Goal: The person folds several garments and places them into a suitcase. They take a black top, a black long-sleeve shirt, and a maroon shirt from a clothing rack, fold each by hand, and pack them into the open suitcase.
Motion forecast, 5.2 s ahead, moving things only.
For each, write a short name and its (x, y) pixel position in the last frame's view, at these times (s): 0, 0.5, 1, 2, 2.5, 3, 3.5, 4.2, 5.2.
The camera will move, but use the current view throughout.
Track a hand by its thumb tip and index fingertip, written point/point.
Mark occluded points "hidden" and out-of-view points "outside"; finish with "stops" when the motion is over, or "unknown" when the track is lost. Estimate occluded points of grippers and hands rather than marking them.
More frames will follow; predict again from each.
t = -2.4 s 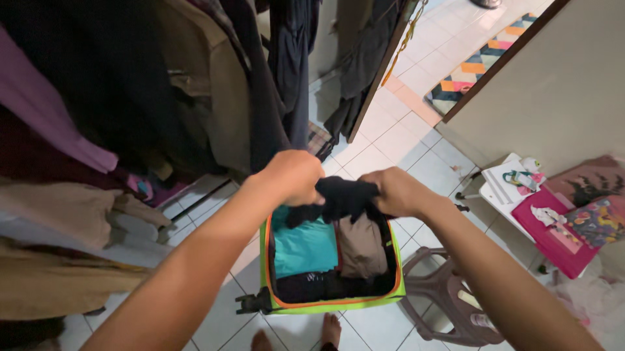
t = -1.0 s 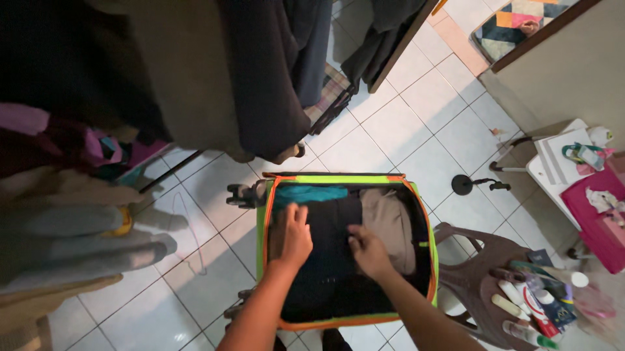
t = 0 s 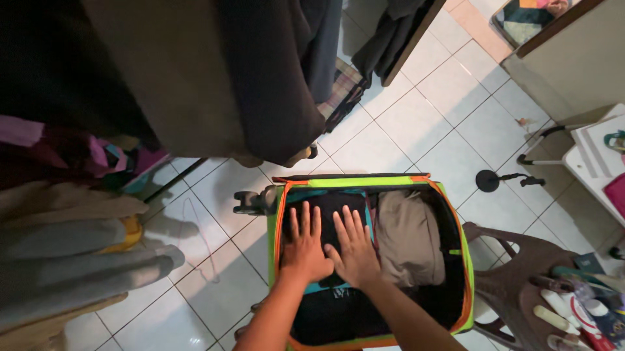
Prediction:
maroon shirt: hidden hidden hidden hidden hidden hidden hidden outside (79, 287)
beige top on hanger: (68, 203) (68, 203) (68, 203) (68, 203) (68, 203) (3, 106) outside outside outside
light blue shirt on hanger: (83, 268) (83, 268) (83, 268) (83, 268) (83, 268) outside outside outside hidden
tan shirt on hanger: (49, 327) (49, 327) (49, 327) (49, 327) (49, 327) (49, 327) outside outside outside
left hand: (325, 259)/(314, 208) (328, 274)/(315, 203) (324, 267)/(314, 208) outside unknown
right hand: (326, 248)/(337, 213) (322, 252)/(335, 213) (328, 250)/(332, 208) (39, 330)/outside unknown

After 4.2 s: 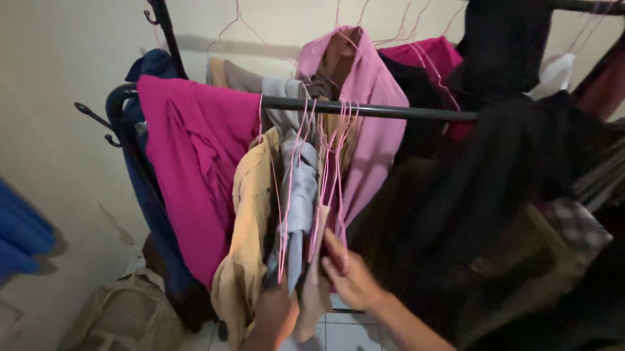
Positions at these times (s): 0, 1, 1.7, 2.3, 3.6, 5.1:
black long-sleeve shirt: (498, 185) (498, 185) (485, 183) (547, 205) outside outside
maroon shirt: (337, 229) outside stops
left hand: (288, 296)/(284, 270) outside/(391, 321) (472, 178)/(461, 175) (500, 225)/(502, 211) (402, 238)/(425, 236) outside
right hand: (327, 261)/(326, 230) (419, 241)/(433, 209) (535, 148)/(528, 141) outside outside outside

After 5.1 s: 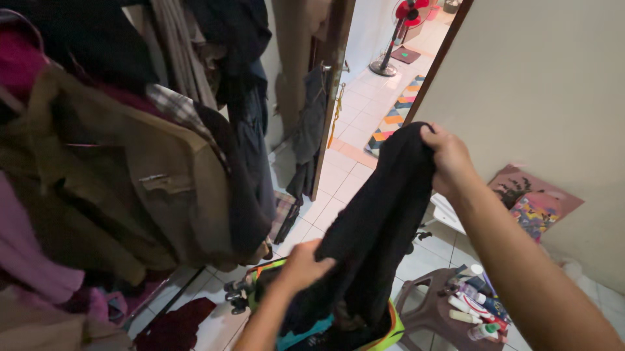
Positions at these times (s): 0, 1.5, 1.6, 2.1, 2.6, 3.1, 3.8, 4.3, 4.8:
black long-sleeve shirt: (371, 234) (319, 212) (317, 206) (315, 164) (316, 151) (324, 171) (320, 205) (337, 188) (361, 183)
left hand: (330, 264)/(329, 241) (261, 143)/(252, 134) (257, 126)/(248, 116) (235, 37)/(223, 24) (260, 39)/(243, 27) (306, 63)/(293, 76) (357, 89)/(353, 91) (334, 113)/(329, 77) (351, 71)/(349, 76)
right hand: (422, 129)/(409, 126) (405, 158)/(405, 154) (410, 137)/(411, 136) (423, 68)/(418, 50) (413, 48)/(421, 50) (372, 63)/(385, 69) (354, 85)/(350, 79) (388, 72)/(379, 64) (415, 49)/(408, 43)

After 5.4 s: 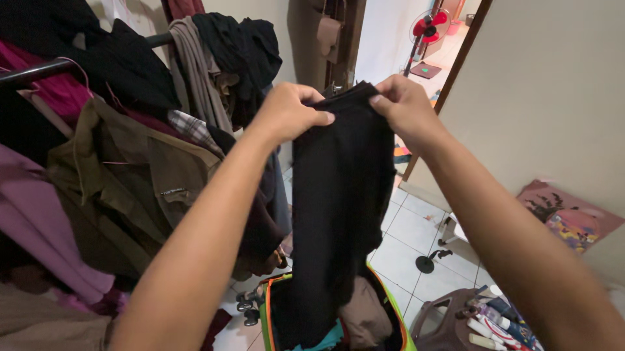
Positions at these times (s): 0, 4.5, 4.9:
black long-sleeve shirt: (337, 200) (290, 180) (324, 180)
left hand: (336, 119)/(328, 107) (286, 105)/(258, 69) (304, 117)/(283, 79)
right hand: (373, 98)/(373, 96) (433, 183)/(430, 176) (458, 185)/(456, 181)

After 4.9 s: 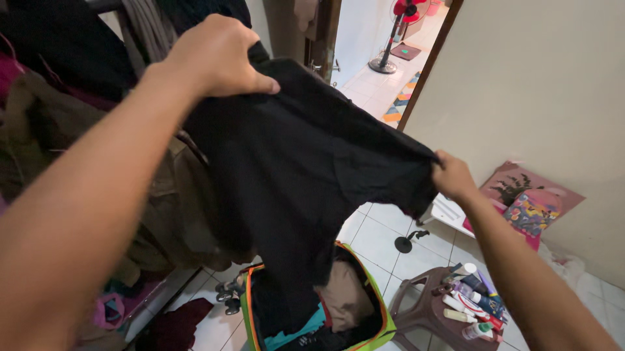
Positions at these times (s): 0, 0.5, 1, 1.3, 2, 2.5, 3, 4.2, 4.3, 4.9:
black long-sleeve shirt: (298, 161) (298, 146) (335, 153) (331, 168) (330, 225) (354, 254) (330, 236) (317, 230) (316, 230) (303, 232)
left hand: (272, 90)/(246, 47) (282, 44)/(272, 29) (363, 16)/(354, 10) (371, 11)/(358, 7) (340, 63)/(326, 68) (307, 193)/(297, 206) (291, 188)/(290, 187) (274, 196)/(268, 204) (270, 196)/(267, 204) (250, 202)/(251, 211)
right hand: (433, 164)/(431, 160) (409, 185)/(411, 180) (337, 216)/(341, 206) (338, 225)/(328, 221) (346, 260)/(323, 260) (379, 216)/(354, 219) (368, 195)/(341, 199) (365, 186)/(347, 189) (364, 183)/(347, 188) (359, 183)/(342, 187)

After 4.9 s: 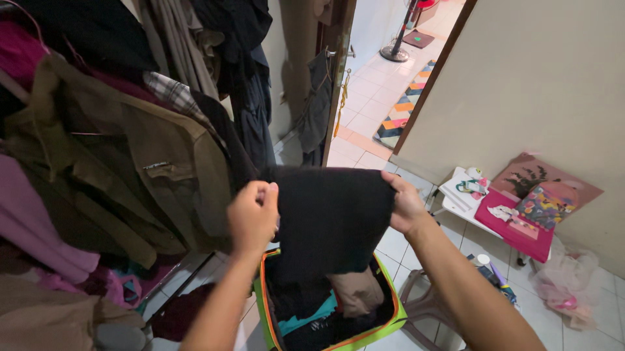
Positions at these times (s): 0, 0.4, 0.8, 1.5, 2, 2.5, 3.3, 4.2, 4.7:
black long-sleeve shirt: (327, 222) (332, 217) (302, 228) (343, 233) (367, 218) (358, 210) (358, 236) (333, 294) (350, 273)
left hand: (276, 190)/(275, 199) (302, 190)/(314, 204) (300, 207)/(296, 214) (404, 216)/(382, 218) (342, 206)/(307, 189) (311, 209)/(328, 208) (416, 272)/(381, 236) (309, 300)/(325, 283) (342, 281)/(346, 279)
right hand: (384, 174)/(366, 177) (321, 236)/(332, 246) (348, 242)/(340, 250) (364, 227)/(339, 209) (379, 217)/(356, 197) (368, 203)/(351, 200) (380, 237)/(354, 229) (328, 284)/(338, 265) (350, 278)/(340, 249)

